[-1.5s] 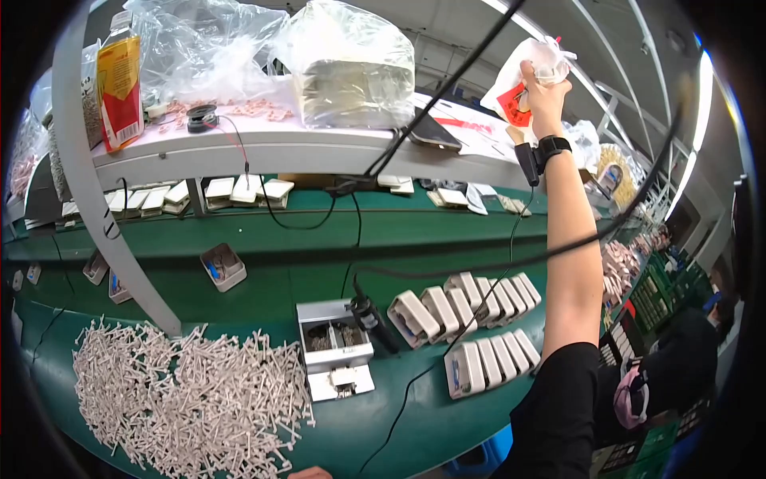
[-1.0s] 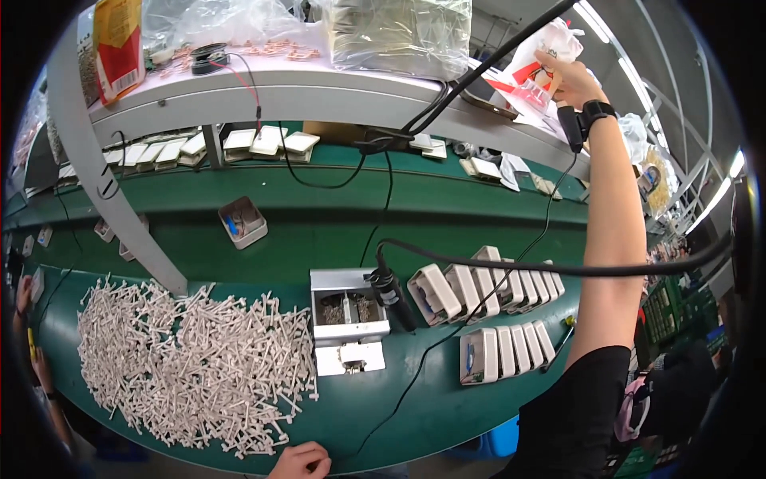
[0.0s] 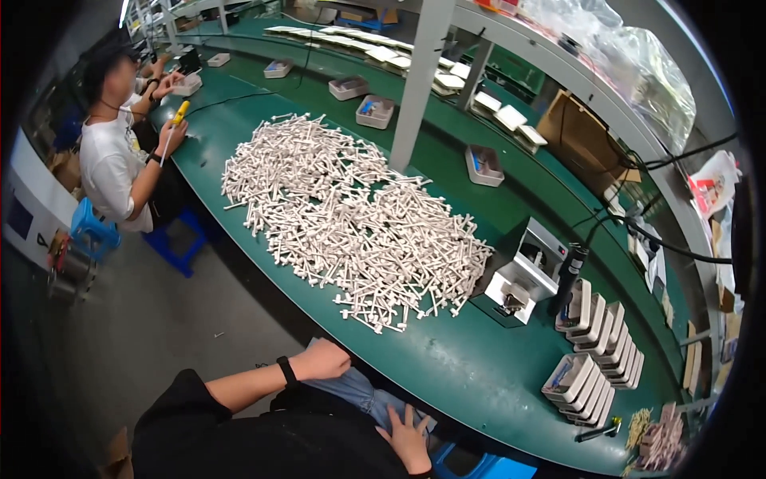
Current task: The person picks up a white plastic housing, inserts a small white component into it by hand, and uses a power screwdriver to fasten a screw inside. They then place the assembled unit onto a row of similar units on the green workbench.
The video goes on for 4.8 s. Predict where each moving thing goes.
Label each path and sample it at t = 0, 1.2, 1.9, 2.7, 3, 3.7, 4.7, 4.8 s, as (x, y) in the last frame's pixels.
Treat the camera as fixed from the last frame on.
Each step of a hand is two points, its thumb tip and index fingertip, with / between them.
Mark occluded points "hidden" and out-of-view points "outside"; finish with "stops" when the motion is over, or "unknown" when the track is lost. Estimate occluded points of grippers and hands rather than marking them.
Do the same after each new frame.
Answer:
white plastic housing: (485, 165) (306, 108) (134, 402) (376, 286) (403, 269) (424, 289) (402, 281) (406, 284)
small white plastic arm: hidden hidden hidden (445, 256) (408, 306) hidden (413, 277) (419, 286)
left hand: (345, 361)/(348, 355) (323, 124)/(310, 100) (116, 426)/(116, 402) (317, 271)/(382, 235) (362, 245)/(420, 224) (455, 239)/(448, 294) (374, 233)/(438, 263) (372, 247)/(428, 263)
right hand: (392, 420)/(407, 410) (333, 399)/(323, 373) (174, 324)/(173, 321) (448, 264)/(445, 254) (423, 312)/(416, 294) (443, 313)/(436, 292) (408, 320)/(440, 281) (390, 318)/(432, 275)

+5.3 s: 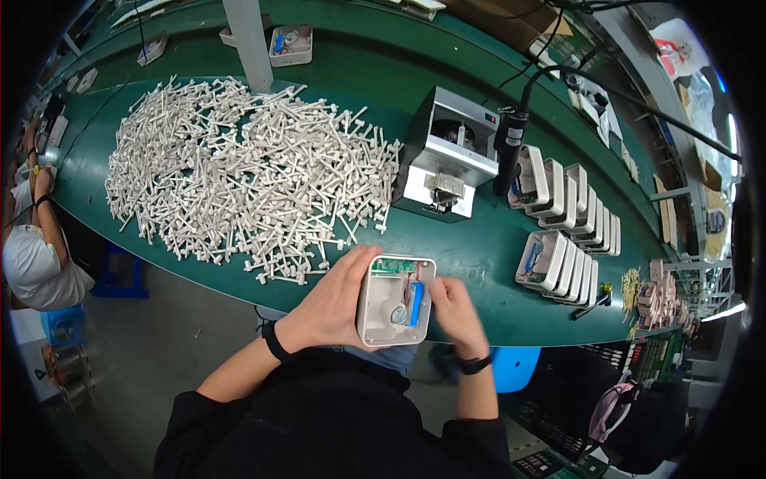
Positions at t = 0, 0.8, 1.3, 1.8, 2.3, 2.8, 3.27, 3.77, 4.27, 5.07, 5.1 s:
white plastic housing: (396, 301) (393, 288) (398, 277) (399, 273) (400, 271) (355, 233) (384, 243) (428, 272) (436, 281) (418, 273) (418, 277)
black power screwdriver: (509, 146) (570, 220) (555, 294) (517, 270) (517, 275) (566, 127) (545, 123) stops
small white plastic arm: hidden hidden hidden hidden hidden (385, 256) (420, 254) (463, 296) (457, 295) (435, 305) (434, 306)
left hand: (382, 341)/(374, 247) (387, 328)/(363, 247) (390, 317)/(365, 231) (394, 316)/(370, 226) (392, 309)/(372, 226) (277, 231)/(386, 235) (336, 262)/(389, 233) (362, 255)/(445, 258) (373, 281)/(443, 263) (413, 327)/(417, 238) (416, 331)/(417, 237)
right hand: (427, 282)/(419, 276) (560, 205)/(569, 181) (549, 311)/(567, 261) (504, 273)/(518, 237) (489, 281)/(501, 247) (571, 112)/(584, 104) (491, 213)/(485, 205) (459, 295)/(469, 306) (465, 291)/(467, 304) (445, 303)/(451, 304) (445, 307)/(457, 307)

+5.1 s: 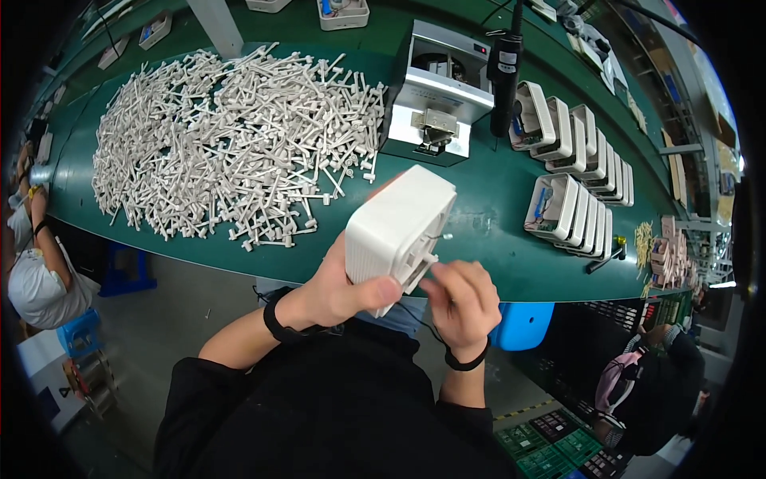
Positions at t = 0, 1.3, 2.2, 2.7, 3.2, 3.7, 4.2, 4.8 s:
white plastic housing: (400, 237) (458, 238) (520, 197) (537, 193) stops
white plastic housing: hidden hidden (373, 11) (394, 12) (263, 104) (347, 227) (363, 254) (372, 251)
small white plastic arm: hidden hidden hidden hidden (350, 136) (352, 207) (379, 236) (395, 228)
left hand: (398, 284)/(400, 205) (444, 271)/(438, 193) (371, 26)/(369, 18) (394, 18)/(392, 12) (214, 69)/(264, 44) (321, 158)/(378, 179) (362, 183)/(396, 226) (376, 183)/(403, 228)
right hand: (433, 268)/(445, 266) (468, 279)/(477, 242) (508, 227)/(523, 226) (403, 178)/(405, 166) (357, 137)/(362, 133) (369, 209)/(368, 196) (389, 232)/(388, 228) (400, 227)/(402, 223)

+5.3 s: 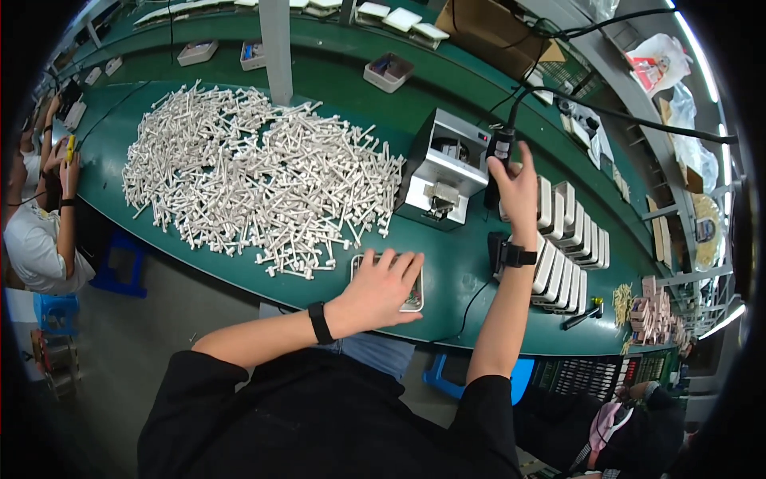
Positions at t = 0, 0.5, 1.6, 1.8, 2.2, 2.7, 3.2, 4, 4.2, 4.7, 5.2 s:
white plastic housing: (517, 254) (517, 254) (517, 254) (517, 254) (517, 254) (517, 254) (517, 254) (517, 242) (526, 237) (549, 251) (552, 252)
white plastic housing: (388, 284) (387, 281) (390, 281) (390, 281) (386, 279) (438, 282) (494, 264) (507, 260) (518, 253) (536, 262) (536, 265)
black power screwdriver: (497, 165) (521, 196) (466, 315) (464, 315) (473, 324) (487, 157) (495, 165) stops
white plastic housing: (565, 204) (565, 204) (565, 204) (565, 204) (565, 204) (565, 204) (565, 204) (565, 204) (565, 204) (565, 204) (560, 188)
row of white plastic housings: (560, 280) (560, 280) (560, 280) (560, 280) (560, 280) (560, 280) (560, 280) (561, 282) (564, 277) (582, 284) (580, 281)
left hand: (414, 319)/(418, 256) (387, 309)/(393, 250) unknown
right hand: (503, 158)/(520, 148) (510, 177)/(521, 163) (440, 317)/(456, 290) (434, 315)/(452, 290) (452, 338)/(469, 303) (485, 159)/(507, 144) (489, 275)/(499, 265) (565, 292)/(581, 305) (568, 290)/(583, 302) (577, 302)/(594, 311) (563, 184)/(567, 187)

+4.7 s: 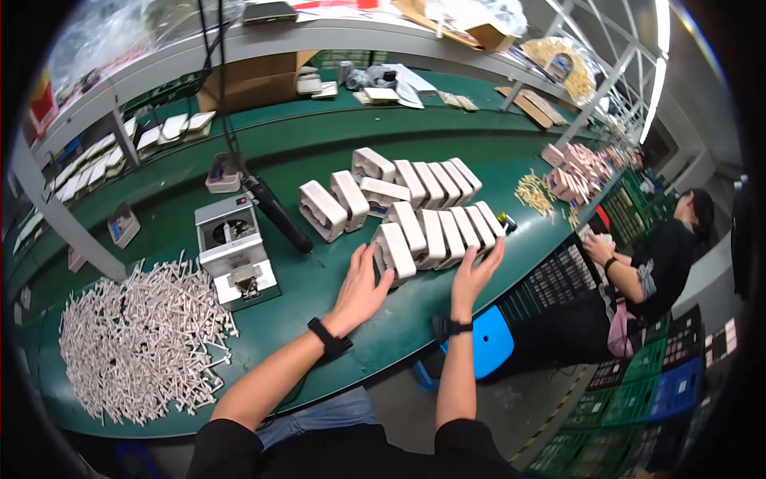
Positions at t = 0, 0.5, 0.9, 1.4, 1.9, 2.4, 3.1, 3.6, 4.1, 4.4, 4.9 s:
white plastic housing: (224, 174) (224, 174) (224, 174) (249, 166) (209, 169) (115, 311) (188, 369) (194, 372) (223, 373) (285, 364) (289, 358)
black power screwdriver: (278, 214) (278, 214) (278, 214) (278, 214) (278, 214) (278, 214) (278, 214) (278, 214) (278, 214) (297, 207) (233, 257)
small white plastic arm: hidden hidden hidden hidden hidden hidden (204, 378) (219, 375) hidden hidden hidden
white plastic housing: (373, 164) (380, 165) (387, 129) (513, 181) hidden hidden hidden hidden hidden (524, 213) (524, 213)
left hand: (385, 266)/(369, 243) (324, 310)/(325, 299) (230, 334)/(254, 346) (238, 193)/(241, 175) (204, 166)/(202, 173) (82, 310)/(92, 289) (155, 383)/(165, 324) (182, 394)/(169, 339) (240, 406)/(178, 343) (289, 390)/(262, 341) (289, 383)/(254, 339)
right hand: (475, 246)/(502, 239) (379, 160)/(388, 156) (407, 132)/(409, 134) (520, 181)/(524, 180) (401, 205)/(400, 184) (221, 312)/(220, 308) (210, 394)/(214, 397) (223, 391)/(233, 398) (249, 359)/(242, 356) (291, 200)/(299, 183) (224, 248)/(226, 230)

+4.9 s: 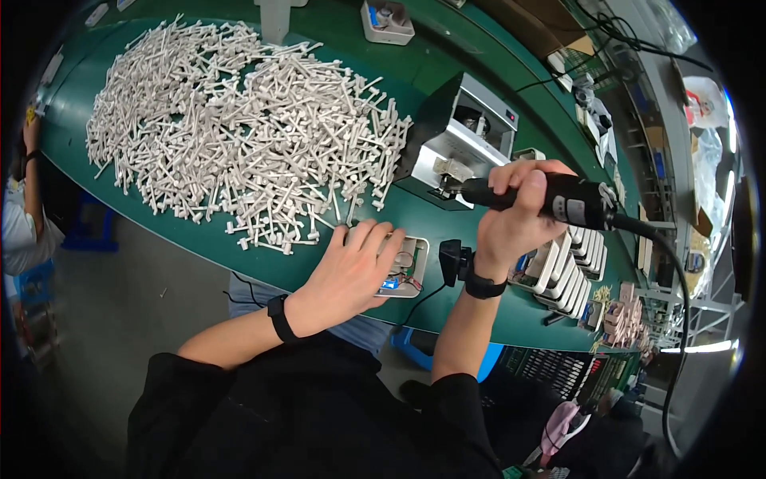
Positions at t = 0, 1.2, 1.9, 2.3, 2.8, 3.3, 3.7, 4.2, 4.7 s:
white plastic housing: (555, 256) (555, 256) (555, 256) (555, 256) (555, 256) (555, 256) (555, 256) (552, 270) (549, 279)
white plastic housing: (395, 266) (396, 263) (420, 276) (440, 251) (516, 265) stops
black power screwdriver: (545, 198) (484, 318) (532, 163) (516, 148) stops
white plastic housing: (534, 184) (534, 184) (534, 184) (534, 184) (534, 184) (517, 175) (530, 182) (533, 185) (547, 192)
row of white plastic housings: (563, 285) (563, 285) (563, 285) (563, 285) (563, 285) (563, 285) (563, 285) (578, 295) (578, 297)
left hand: (383, 292)/(401, 233) (376, 288)/(402, 232) (382, 293)/(434, 249) (393, 253)/(458, 261) (464, 142)/(467, 132) (537, 188)/(501, 155) (542, 189)/(522, 154) (546, 192)/(528, 158) (508, 291)/(543, 248)
right hand: (539, 177)/(552, 166) (456, 310)/(470, 292) (533, 143)/(555, 134) (455, 282)/(461, 245) (516, 291)/(528, 286) (560, 214)/(567, 213) (577, 214)/(582, 218) (557, 253)/(561, 248) (544, 265)/(553, 254)

